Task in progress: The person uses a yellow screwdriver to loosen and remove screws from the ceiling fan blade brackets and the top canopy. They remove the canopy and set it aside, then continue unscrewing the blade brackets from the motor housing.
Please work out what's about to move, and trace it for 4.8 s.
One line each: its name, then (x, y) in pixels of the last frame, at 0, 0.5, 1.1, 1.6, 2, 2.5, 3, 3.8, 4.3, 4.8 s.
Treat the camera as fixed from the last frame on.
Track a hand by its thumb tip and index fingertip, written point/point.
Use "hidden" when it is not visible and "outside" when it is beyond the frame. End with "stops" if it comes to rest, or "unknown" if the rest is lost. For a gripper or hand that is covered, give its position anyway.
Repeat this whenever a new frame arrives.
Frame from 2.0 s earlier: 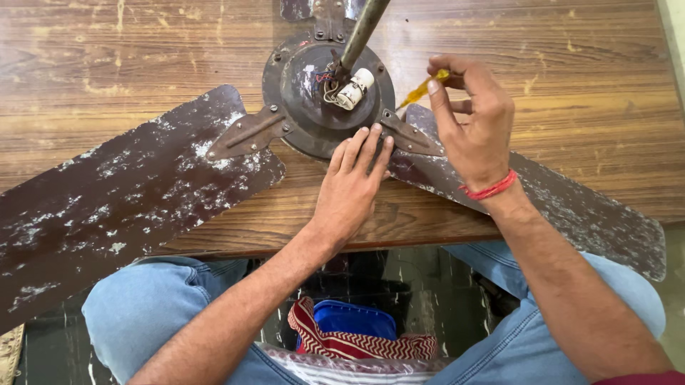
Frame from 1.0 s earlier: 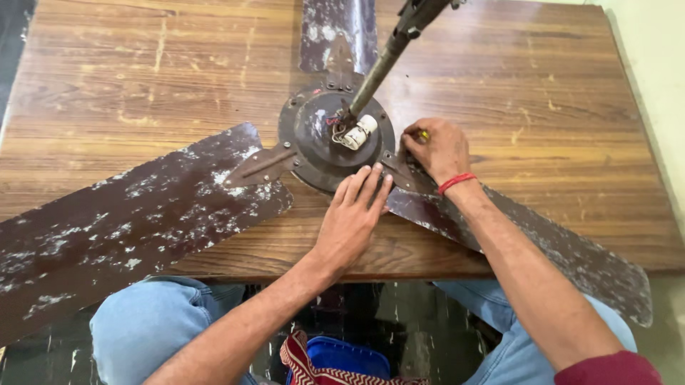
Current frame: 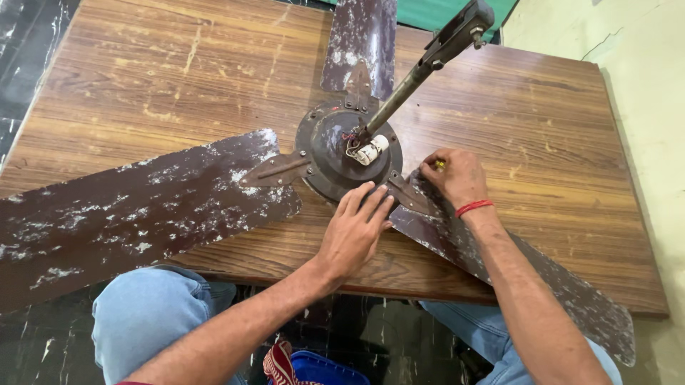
yellow screwdriver: (439, 165) (442, 161) (389, 240) (389, 231) (389, 225) (420, 165) (410, 169) (414, 169) (413, 169) (408, 171)
left hand: (386, 224)/(388, 197) (386, 218)/(388, 196) (369, 194)/(382, 186) (365, 196)/(379, 187) (358, 200)/(379, 188) (363, 220)/(385, 190) stops
right hand: (422, 168)/(426, 162) (427, 161)/(431, 160) (371, 253)/(367, 242) (354, 250)/(354, 237) (379, 235)/(375, 232) (432, 154)/(432, 145) (418, 162)/(414, 152) (425, 156)/(426, 148) (424, 156)/(427, 149) (412, 161)/(417, 152)

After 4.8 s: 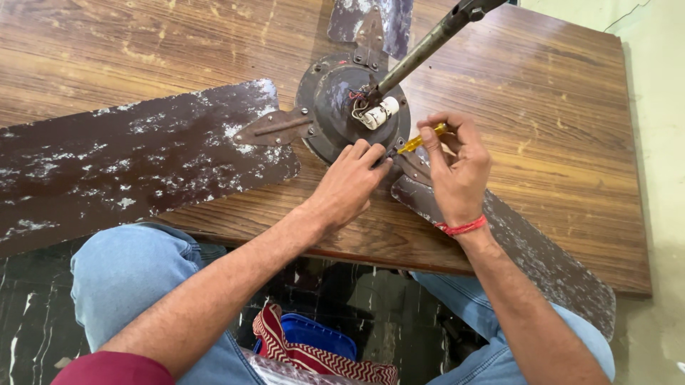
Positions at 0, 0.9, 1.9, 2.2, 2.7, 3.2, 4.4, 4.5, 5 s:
right hand: (424, 130)/(430, 121) (422, 142)/(422, 122) (441, 144)/(442, 126) (435, 142)/(440, 131) (440, 142)/(444, 127) (437, 144)/(440, 128) (429, 144)/(436, 134) (434, 144)/(438, 134) (426, 147)/(431, 138)

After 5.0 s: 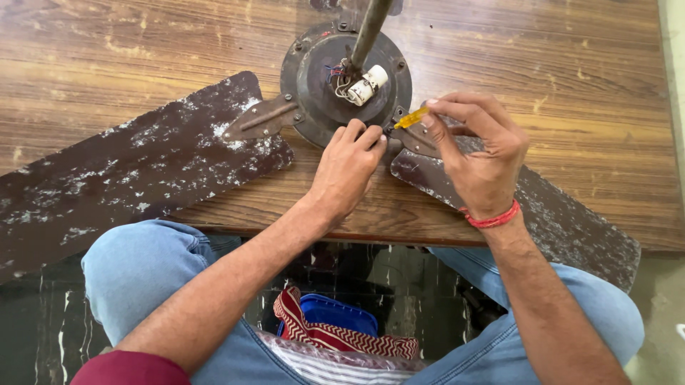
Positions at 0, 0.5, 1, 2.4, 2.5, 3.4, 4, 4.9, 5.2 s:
yellow screwdriver: (412, 118) (408, 123) (400, 126) (399, 127) (399, 127) (403, 124) stops
left hand: (365, 171)/(382, 140) (367, 163)/(378, 144) (370, 160)/(378, 143) (366, 157)/(376, 126) stops
right hand: (426, 116)/(430, 106) (427, 122)/(425, 106) (413, 130)/(418, 120) (415, 133)/(417, 124) (410, 133)/(415, 122) (422, 126)/(419, 115) (424, 123)/(421, 112) (421, 123)/(418, 112) (417, 123)/(419, 115)

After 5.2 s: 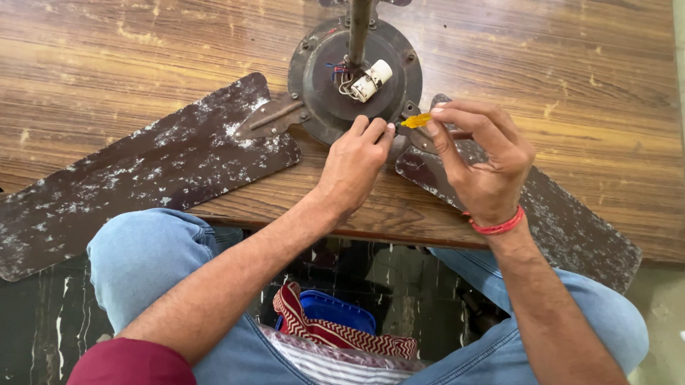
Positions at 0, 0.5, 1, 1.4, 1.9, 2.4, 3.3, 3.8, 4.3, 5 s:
left hand: (372, 155)/(389, 123) (374, 156)/(390, 123) (376, 152)/(389, 121) (373, 157)/(389, 121) (381, 159)/(384, 141) (383, 157)/(384, 140) (380, 155)/(387, 129) stops
right hand: (431, 123)/(435, 115) (429, 126)/(434, 113) (436, 118)/(439, 104) (431, 121)/(437, 111) (430, 118)/(439, 107) (429, 117)/(436, 100) (425, 121)/(430, 106) (422, 124)/(426, 111) (422, 124)/(428, 107) (427, 118)/(429, 103)

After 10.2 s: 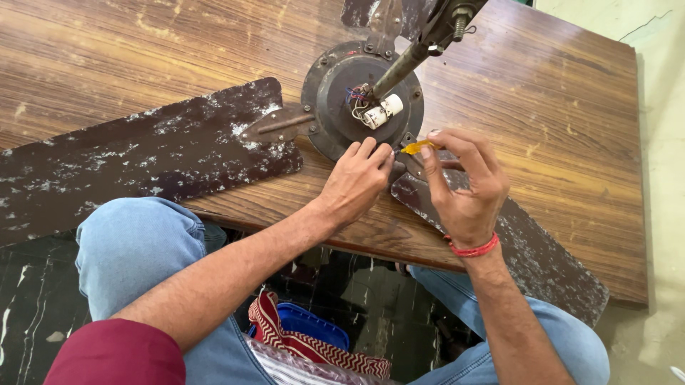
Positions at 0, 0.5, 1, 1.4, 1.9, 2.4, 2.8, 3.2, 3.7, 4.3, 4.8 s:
yellow screwdriver: (417, 147) (417, 148) (417, 148) (420, 146) (419, 145) (416, 146) (418, 146) (420, 148) (451, 152) hidden hidden
right hand: (425, 149)/(432, 137) (422, 149)/(430, 136) (424, 151)/(432, 137) (432, 149)/(436, 131) (432, 147)/(434, 132) (425, 148)/(429, 133) (432, 148)/(430, 132) (434, 149)/(430, 134) (453, 151)/(429, 145) (399, 159)/(401, 145) (400, 156)/(400, 147)

